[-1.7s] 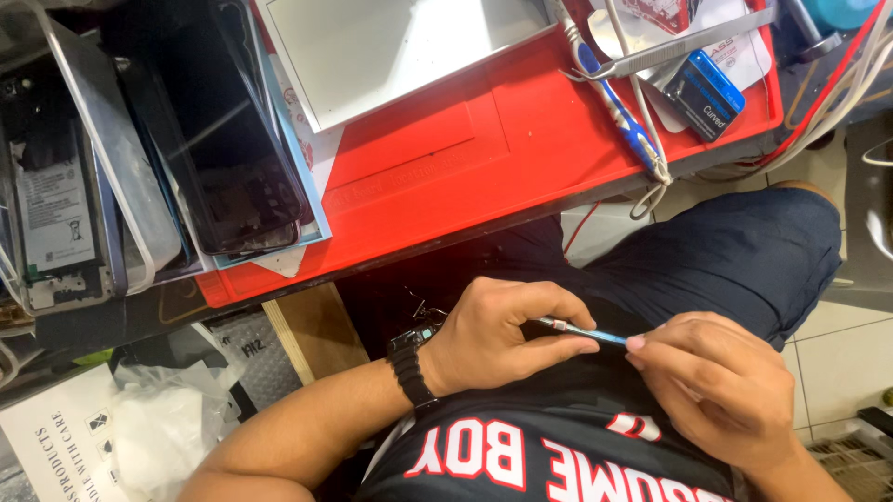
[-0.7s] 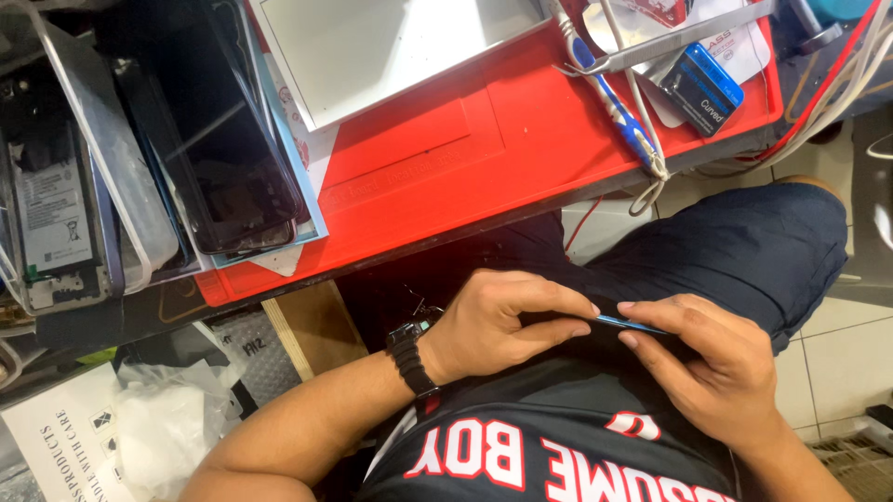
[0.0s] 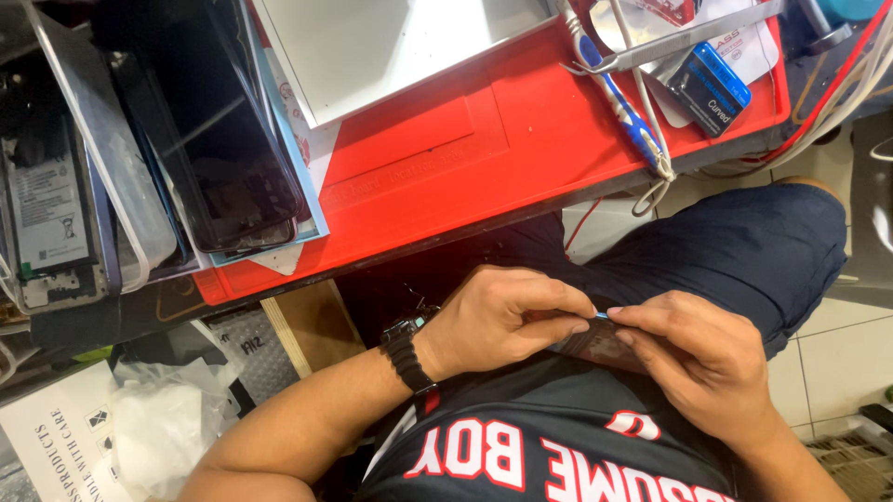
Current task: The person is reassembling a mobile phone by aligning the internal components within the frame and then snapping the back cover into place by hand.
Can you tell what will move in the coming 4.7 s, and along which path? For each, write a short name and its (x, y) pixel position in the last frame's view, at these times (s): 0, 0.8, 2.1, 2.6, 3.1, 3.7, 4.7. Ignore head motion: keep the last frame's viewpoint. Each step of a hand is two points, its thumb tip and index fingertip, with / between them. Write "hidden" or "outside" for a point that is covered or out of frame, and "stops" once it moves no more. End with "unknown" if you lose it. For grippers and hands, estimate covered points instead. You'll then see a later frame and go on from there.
blue smartphone: (608, 337) (603, 313) (611, 314) (603, 334) (603, 316) (621, 345) (635, 324)
left hand: (581, 331)/(589, 311) (569, 320)/(574, 301) (560, 312)/(572, 301) (561, 314)/(572, 295) (562, 316)/(571, 296) (579, 356)/(592, 332) (575, 330)/(595, 301)
right hand: (625, 334)/(621, 314) (627, 331)/(623, 310) (626, 328)/(634, 287) (632, 329)/(620, 312) (627, 329)/(620, 311) (636, 358)/(640, 337) (678, 331)/(697, 322)

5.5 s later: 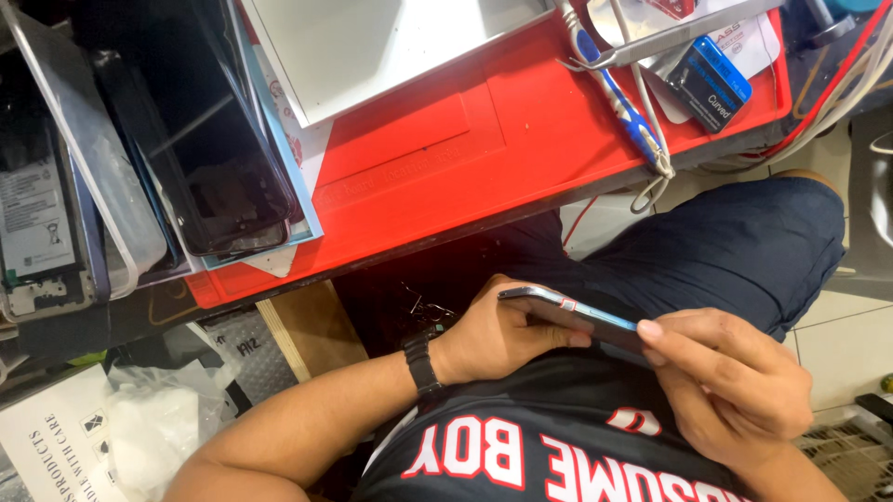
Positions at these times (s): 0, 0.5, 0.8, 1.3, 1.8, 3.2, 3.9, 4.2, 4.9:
blue smartphone: (611, 330) (613, 326) (611, 294) (651, 304) (605, 302) (604, 300) stops
left hand: (583, 343)/(591, 327) (583, 345)/(583, 331) (573, 320)/(572, 307) (569, 311)/(578, 281) (571, 318)/(569, 315) (576, 322)/(566, 322) (574, 323)/(572, 316) stops
right hand: (648, 335)/(659, 321) (652, 333)/(661, 315) (656, 324)/(679, 292) (614, 323)/(624, 316) (656, 328)/(685, 303) (656, 330)/(652, 287) (662, 336)/(647, 284) stops

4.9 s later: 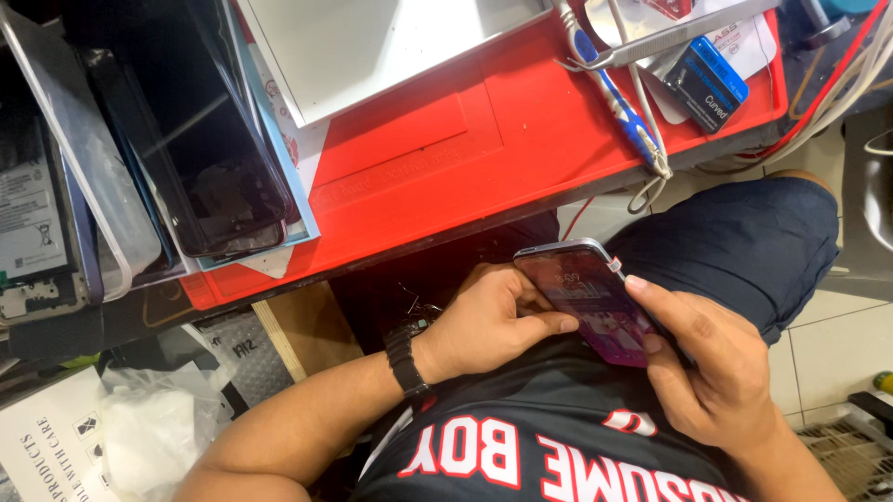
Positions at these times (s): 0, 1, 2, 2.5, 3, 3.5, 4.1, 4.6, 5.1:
blue smartphone: (594, 301) (596, 299) (611, 336) (618, 356) stops
left hand: (570, 324)/(573, 315) (572, 320)/(583, 306) (567, 339)/(572, 274) (564, 348)/(576, 344) (563, 346)/(581, 344) (565, 344)/(571, 332) (562, 340)/(567, 330) (562, 340)/(570, 329) (561, 350)/(587, 333)
right hand: (656, 332)/(641, 282) (652, 328)/(659, 287) (668, 358)/(649, 320) (660, 366)/(643, 335) (658, 365)/(639, 335) (660, 360)/(645, 333) (659, 355)/(646, 334) stops

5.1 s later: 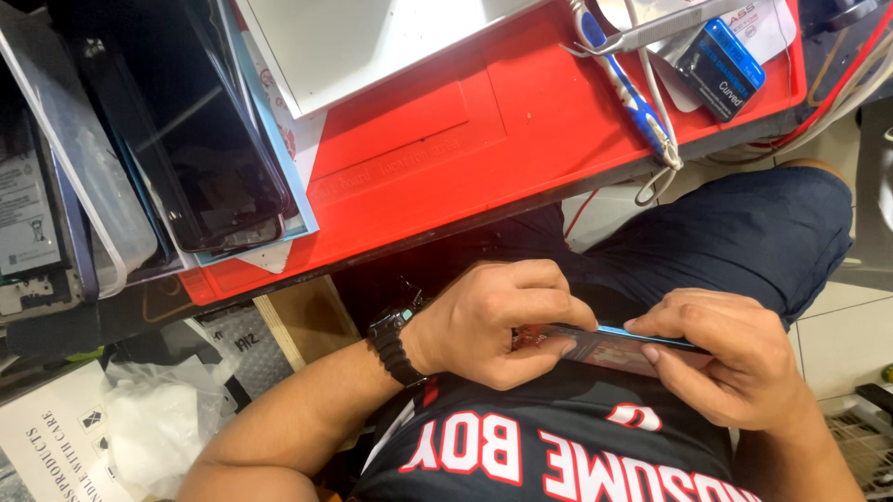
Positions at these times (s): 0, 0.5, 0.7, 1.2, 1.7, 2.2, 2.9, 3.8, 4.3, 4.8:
blue smartphone: (615, 347) (618, 350) (618, 349) (629, 331) (630, 333) (630, 329) (628, 325) (623, 348) stops
left hand: (560, 346)/(586, 330) (575, 356)/(600, 338) (573, 356)/(599, 335) (580, 336)/(605, 323) (578, 339)/(604, 326) (574, 334)/(600, 324) (569, 331)/(580, 307) (563, 343)/(569, 334) stops
right hand: (656, 347)/(647, 330) (649, 352)/(641, 331) (647, 349)/(640, 330) (707, 358)/(706, 321) (714, 348)/(714, 324) (707, 339)/(703, 320) (709, 339)/(706, 318) (705, 351)/(702, 328) (673, 353)/(673, 333) (675, 348)/(676, 330)

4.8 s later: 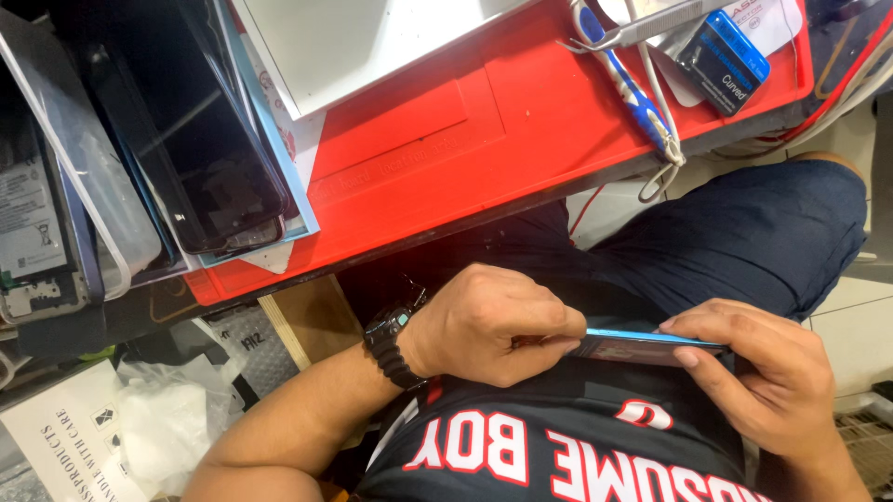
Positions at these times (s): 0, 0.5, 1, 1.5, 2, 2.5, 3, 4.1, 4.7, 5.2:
blue smartphone: (625, 346) (625, 345) (624, 342) (628, 340) (628, 338) (579, 272) (586, 284) (590, 280) stops
left hand: (566, 343)/(571, 338) (562, 341)/(571, 337) (563, 340)/(575, 322) (555, 327)/(570, 317) (553, 321)/(567, 298) (608, 384)/(584, 228) (602, 366)/(577, 217) (608, 372)/(565, 219) (604, 368)/(563, 222) (606, 365)/(565, 222)
right hand: (679, 347)/(680, 328) (678, 346)/(679, 328) (681, 341)/(681, 324) (687, 337)/(682, 318) (699, 335)/(691, 322) (609, 373)/(651, 331) (628, 317)/(630, 304) (633, 324)/(634, 312) (632, 321)/(631, 313) (632, 316)/(631, 311)

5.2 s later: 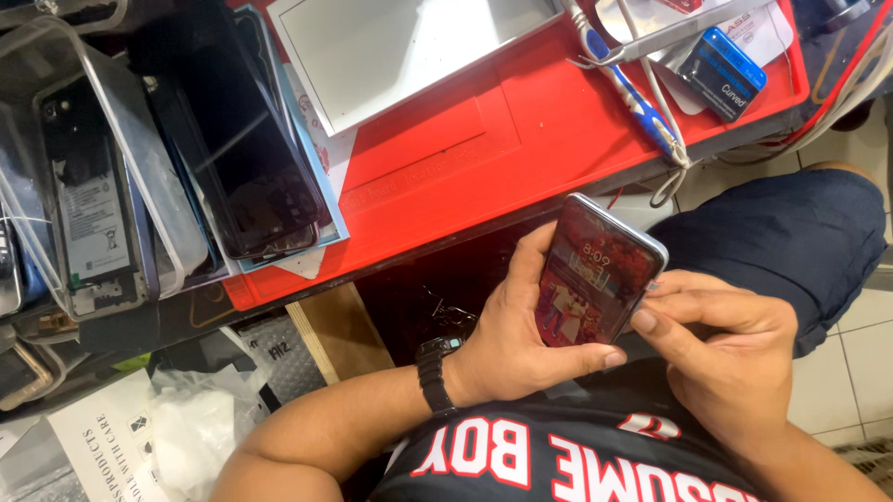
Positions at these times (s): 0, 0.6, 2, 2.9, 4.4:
right hand: (641, 321)/(640, 316) (652, 312)/(649, 310) (659, 308)/(652, 303) (647, 311)/(649, 290) (642, 316)/(642, 296)

